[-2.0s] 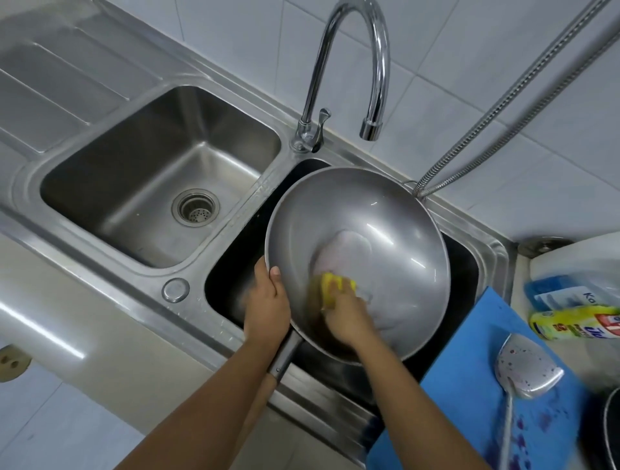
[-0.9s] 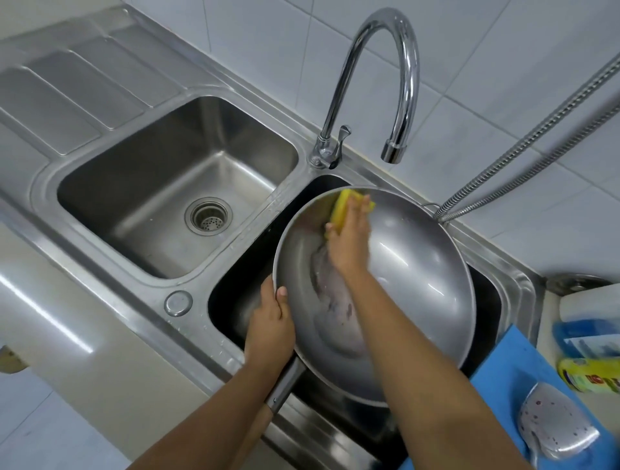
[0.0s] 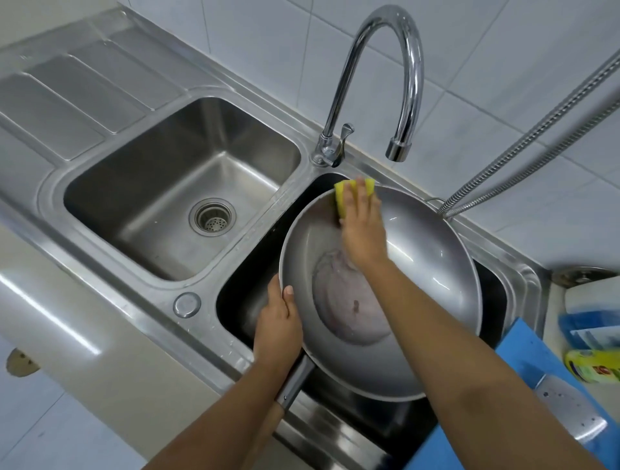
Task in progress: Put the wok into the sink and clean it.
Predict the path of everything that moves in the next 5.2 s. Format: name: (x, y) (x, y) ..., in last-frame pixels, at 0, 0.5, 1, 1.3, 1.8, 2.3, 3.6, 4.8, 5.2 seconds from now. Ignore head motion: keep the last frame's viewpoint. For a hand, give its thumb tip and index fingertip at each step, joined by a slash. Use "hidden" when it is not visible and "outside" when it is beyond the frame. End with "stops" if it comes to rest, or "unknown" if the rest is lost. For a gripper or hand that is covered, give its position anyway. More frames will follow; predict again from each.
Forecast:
gray wok with wooden handle: (381, 292) (381, 291) (379, 290) (380, 292) (378, 291) (380, 292) (376, 288) (377, 293) (386, 306)
yellow sponge: (354, 195) (430, 328) (378, 371) (330, 352) (336, 361) (346, 368) (566, 318) (570, 334) (570, 334)
left hand: (290, 285)/(287, 271) (289, 286)/(289, 276) (288, 287)/(285, 277) (289, 287)/(284, 275) (288, 286)/(283, 274) (288, 286)/(283, 275) (288, 287)/(282, 277) (288, 286)/(280, 256) (290, 301)/(296, 277)
right hand: (353, 228)/(350, 186) (421, 347)/(422, 321) (369, 385)/(367, 364) (317, 359)/(330, 351) (336, 354)/(338, 365) (335, 368)/(340, 345) (549, 326)/(547, 326) (369, 381)/(386, 378) (380, 396)/(412, 379)

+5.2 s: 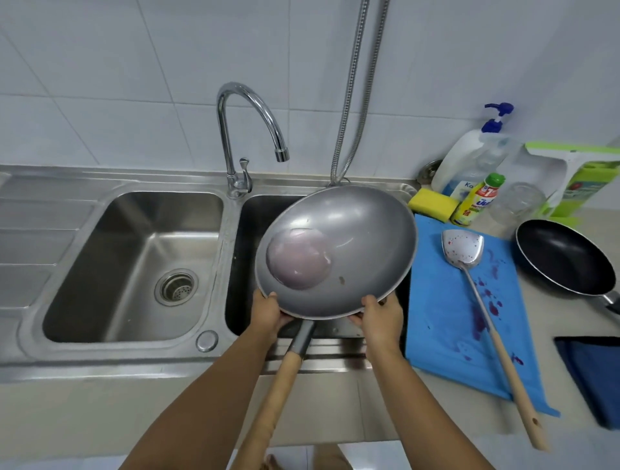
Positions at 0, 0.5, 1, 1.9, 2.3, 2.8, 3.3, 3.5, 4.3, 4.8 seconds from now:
gray wok with wooden handle: (336, 252) (343, 227) (358, 248) (330, 241) (325, 240) (325, 241) (324, 246) (318, 248) (313, 262) (298, 268)
chrome faucet lever: (244, 169) (244, 169) (244, 169) (244, 165) (241, 175) (245, 189) stops
left hand: (277, 294)/(271, 278) (317, 310)/(319, 303) (294, 301)/(294, 291) (250, 190)/(247, 166) (248, 189)/(244, 167) (276, 267)/(268, 252) (321, 284)/(310, 262) (284, 252)/(268, 228) (323, 242)/(313, 216) (362, 295)/(358, 275)
right hand: (364, 300)/(376, 281) (367, 258)/(401, 222) (387, 299)/(404, 271) (366, 292)/(377, 274) (361, 294)/(373, 275) (359, 294)/(372, 276) (370, 294)/(377, 275) (367, 290)/(371, 272) (382, 298)/(375, 283) (363, 309)/(358, 296)

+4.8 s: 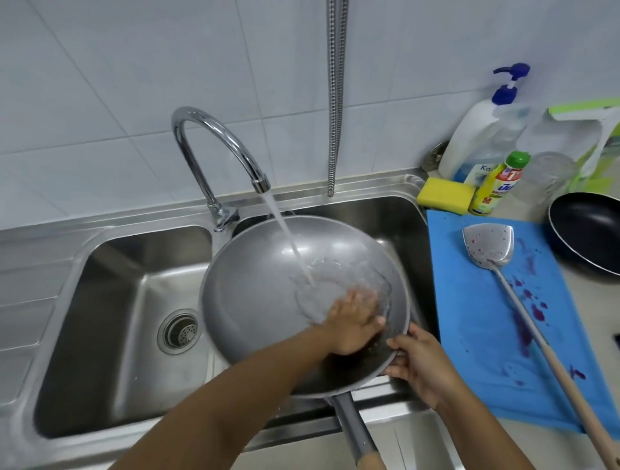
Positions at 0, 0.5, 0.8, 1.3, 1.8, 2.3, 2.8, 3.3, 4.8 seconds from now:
gray wok with wooden handle: (304, 305) (338, 274) (346, 285) (347, 293) (378, 287) (397, 266) (383, 265) (388, 256) (486, 251)
chrome faucet lever: (230, 217) (230, 217) (230, 217) (221, 203) (224, 196) stops
left hand: (382, 319)/(373, 293) (358, 330)/(352, 311) (250, 281)/(238, 251) (234, 209)/(222, 201) (287, 284)/(297, 284) (312, 285)/(324, 290) (329, 309)/(340, 300) (333, 296)/(338, 289) (384, 304)/(399, 286)
right hand: (387, 344)/(378, 327) (399, 329)/(401, 306) (404, 340)/(408, 315) (410, 353)/(412, 329) (444, 354)/(450, 323) (473, 345)/(488, 279) (448, 337)/(478, 274) (459, 322)/(486, 263) (568, 377)/(599, 364)

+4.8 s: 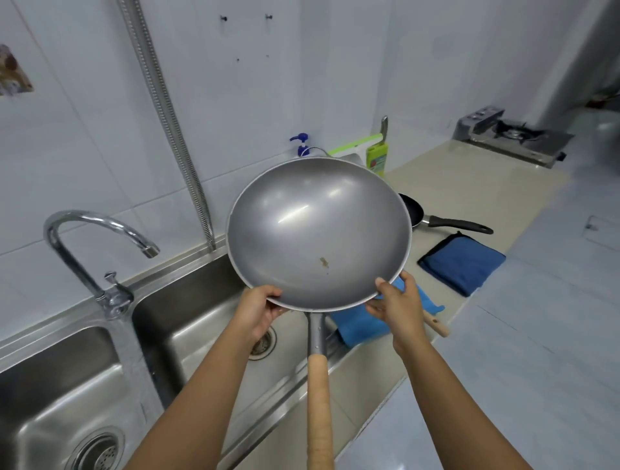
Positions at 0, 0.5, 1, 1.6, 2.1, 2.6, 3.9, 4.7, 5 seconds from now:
gray wok with wooden handle: (319, 234) (358, 217) (351, 215) (332, 233) (258, 288) (262, 327) (195, 339) (154, 323) (176, 326)
dark blue cloth with black trim: (462, 263) (462, 263) (467, 257) (450, 241) (350, 278) (348, 305) (283, 339) (282, 335) (281, 334)
left hand: (280, 296)/(284, 280) (320, 269)/(325, 261) (324, 267)/(328, 259) (301, 292)/(304, 282) (205, 368)/(210, 348) (206, 418)/(213, 400) (138, 455)/outside (97, 443)/outside (120, 440)/outside
right hand: (380, 280)/(393, 268) (451, 259)/(463, 256) (434, 256)/(476, 255) (450, 233)/(453, 237) (333, 264)/(348, 262) (340, 299)/(351, 287) (273, 336)/(291, 320) (271, 327)/(293, 317) (270, 326)/(290, 316)

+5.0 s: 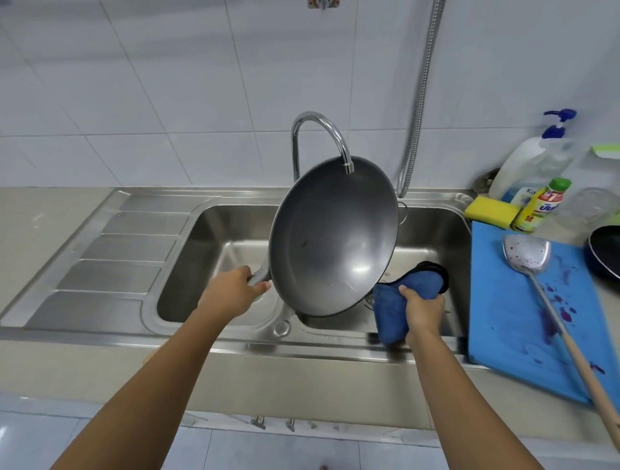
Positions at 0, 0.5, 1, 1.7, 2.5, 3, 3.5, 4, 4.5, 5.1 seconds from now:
gray wok with wooden handle: (333, 235) (318, 243) (323, 280) (324, 284) (327, 285) (337, 287) (344, 285) (346, 281) (342, 284) (320, 270)
dark blue cloth with black trim: (406, 298) (383, 297) (318, 298) (296, 324) (361, 315) (302, 313) (365, 247) (293, 292) (290, 322) (345, 228)
left hand: (269, 282)/(250, 288) (258, 292)/(244, 307) (244, 326)/(230, 350) (245, 328)/(214, 347) (249, 310)/(224, 324) (251, 314)/(221, 326) (261, 313)/(227, 324) (263, 316)/(232, 321) (246, 322)/(230, 318) (228, 307)/(218, 302)
right hand: (401, 286)/(422, 291) (383, 282)/(388, 282) (321, 283)/(314, 288) (286, 328)/(289, 305) (356, 317)/(363, 303) (284, 305)/(293, 284) (358, 241)/(350, 213) (285, 281)/(290, 266) (272, 325)/(260, 303) (329, 217)/(338, 202)

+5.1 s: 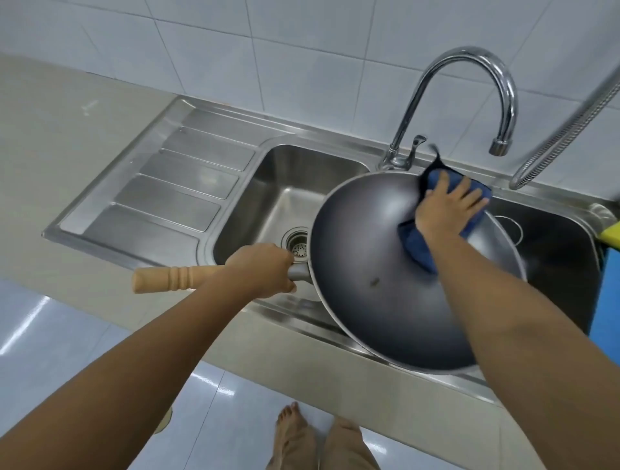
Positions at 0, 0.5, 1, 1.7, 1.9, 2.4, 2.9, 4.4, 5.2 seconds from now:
gray wok with wooden handle: (417, 271) (416, 278) (421, 278) (424, 275) (424, 277) (429, 282) (432, 291) (430, 286) (427, 291)
dark blue cloth with black trim: (443, 215) (479, 304) (371, 311) (363, 298) (400, 334) (380, 277) (441, 210) (318, 290) (357, 326)
left hand: (297, 282)/(285, 272) (298, 283)/(285, 270) (295, 277)/(293, 272) (295, 277)/(294, 272) (297, 278)/(295, 273) (294, 274)/(296, 270) (287, 279)/(292, 276) (267, 281)/(256, 275) (310, 278)/(273, 282)
right hand: (428, 197)/(444, 181) (453, 285)/(494, 276) (351, 293)/(365, 283) (337, 284)/(366, 270) (387, 331)/(392, 300) (355, 264)/(377, 242) (427, 200)/(451, 179) (310, 299)/(297, 258) (369, 320)/(343, 291)

